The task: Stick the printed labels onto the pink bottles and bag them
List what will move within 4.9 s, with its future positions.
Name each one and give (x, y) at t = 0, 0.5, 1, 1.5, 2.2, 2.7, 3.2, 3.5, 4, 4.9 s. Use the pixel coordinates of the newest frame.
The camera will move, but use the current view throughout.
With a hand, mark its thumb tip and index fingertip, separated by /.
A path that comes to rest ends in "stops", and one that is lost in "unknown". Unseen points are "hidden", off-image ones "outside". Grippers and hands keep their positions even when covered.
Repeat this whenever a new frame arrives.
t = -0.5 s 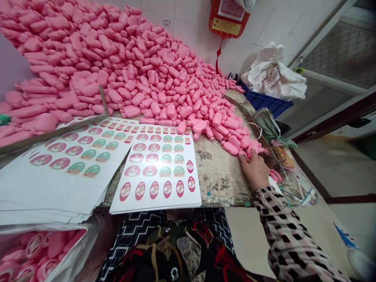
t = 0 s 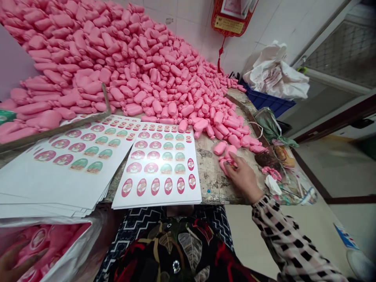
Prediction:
pink plastic bottle: (226, 166) (221, 171) (178, 188) (185, 169) (186, 167) (186, 168) (186, 167) (186, 168) (187, 166) (170, 170)
pink plastic bottle: (231, 153) (227, 166) stops
right hand: (227, 163)/(230, 153) (223, 157)/(221, 148) (203, 174)/(200, 169) (200, 160)/(198, 161) (199, 162)/(199, 164) (197, 159)/(197, 161) (199, 163)/(199, 167) (198, 163)/(199, 167) (196, 162)/(199, 165) (196, 167)/(201, 170)

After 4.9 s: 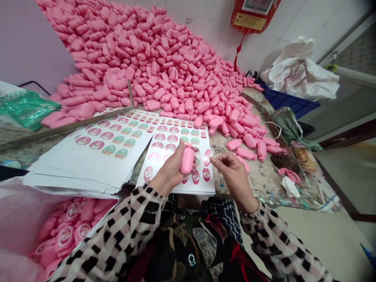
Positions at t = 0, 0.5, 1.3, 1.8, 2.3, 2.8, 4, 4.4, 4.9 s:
pink plastic bottle: (187, 161) (191, 168) (193, 170) hidden hidden hidden hidden hidden hidden
pink plastic bottle: (243, 164) (243, 164) (243, 164) (240, 163) (239, 162) (192, 183) (187, 200) (193, 209) (199, 211)
oval pink label: (207, 158) (194, 168) (195, 171) hidden hidden hidden hidden hidden hidden
small metal blade tool: hidden hidden hidden (250, 169) (248, 167) (208, 194) (211, 197) (207, 197) (215, 208)
left hand: (186, 141)/(198, 152) (184, 146)/(200, 155) (204, 164)/(198, 160) unknown
right hand: (212, 159)/(216, 163) (200, 168)/(205, 172) (202, 173)/(203, 175) (244, 168)/(246, 163) (238, 167)/(240, 162) (200, 196)/(197, 178) (208, 202)/(204, 194) (200, 201)/(194, 191) (207, 216)/(208, 209)

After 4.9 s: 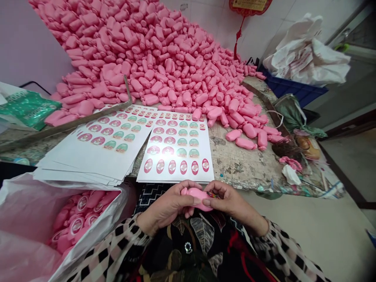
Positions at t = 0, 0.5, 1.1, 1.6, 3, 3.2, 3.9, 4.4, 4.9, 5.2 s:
pink plastic bottle: (197, 198) (189, 186) (205, 182) (204, 183) (204, 185) (193, 178) (174, 180) (174, 179) (176, 181) (183, 184)
oval pink label: (205, 165) (205, 165) (205, 165) (205, 165) (212, 157) (214, 158) (182, 178) (182, 177) (184, 177) (188, 182)
small metal blade tool: (213, 195) (200, 183) hidden hidden hidden hidden hidden hidden hidden hidden
left hand: (200, 201)/(201, 190) (186, 177)/(191, 175) (203, 186)/(207, 171) (204, 192)/(212, 173) (204, 192)/(213, 175) (204, 179)/(206, 168) (171, 156)/(185, 162) (171, 157)/(187, 162) (192, 188)/(192, 170) (197, 191)/(194, 171)
right hand: (205, 202)/(207, 196) (207, 188)/(201, 183) (215, 162)/(213, 162) (214, 163)/(213, 163) (217, 155)/(219, 159) (219, 154)/(222, 158) (188, 174)/(192, 175) (187, 174)/(191, 174) (193, 175)/(193, 174) (197, 176)/(200, 171)

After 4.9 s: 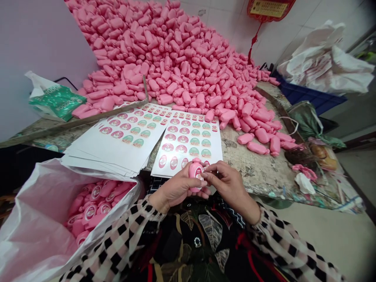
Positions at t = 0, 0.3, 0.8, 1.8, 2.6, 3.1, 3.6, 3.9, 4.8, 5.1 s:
pink plastic bottle: (196, 175) (201, 178) (205, 188) (201, 193) (125, 193) (85, 192) (95, 189) (99, 188) (95, 193) (92, 194)
oval pink label: (199, 174) (203, 178) (206, 189) (202, 196) (124, 197) (84, 193) (95, 190) (99, 188) (95, 192) (91, 192)
left hand: (207, 184)/(206, 168) (212, 187)/(207, 169) (219, 204)/(216, 174) (208, 184)/(211, 175) (136, 186)/(139, 176) (93, 189)/(90, 180) unknown
right hand: (208, 172)/(207, 172) (212, 173)/(214, 170) (202, 178)/(202, 179) (207, 177)/(199, 185) (220, 166)/(218, 171) stops

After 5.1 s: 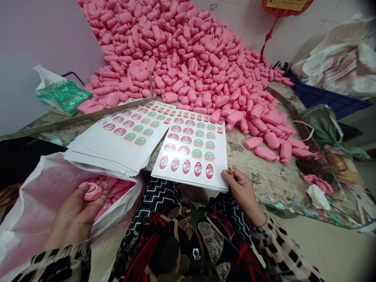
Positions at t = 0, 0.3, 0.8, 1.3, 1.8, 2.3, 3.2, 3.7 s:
pink plastic bottle: (92, 191) (76, 193) (81, 190) (85, 187) (90, 184) (123, 172) (123, 160) (130, 155)
oval pink label: (92, 189) (74, 193) (79, 190) (84, 188) (90, 185) (123, 173) (125, 162) hidden
left hand: (92, 187)/(90, 183) (76, 188)/(72, 185) unknown

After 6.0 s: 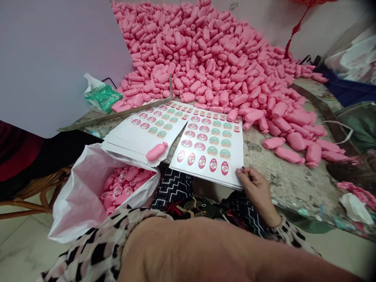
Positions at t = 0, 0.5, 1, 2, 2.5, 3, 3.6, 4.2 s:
pink plastic bottle: (156, 152) (156, 152) (156, 152) (145, 147) hidden hidden hidden hidden
pink plastic bottle: (273, 143) (273, 143) (273, 143) (273, 143) (273, 143) (273, 140) (244, 149) (202, 152)
right hand: (238, 171)/(237, 175) (239, 172)/(237, 175) (239, 173)/(238, 177) (237, 174)/(237, 177) (244, 164)/(244, 172) (270, 143)/(265, 141) (252, 146)/(253, 143) (237, 162)/(232, 165)

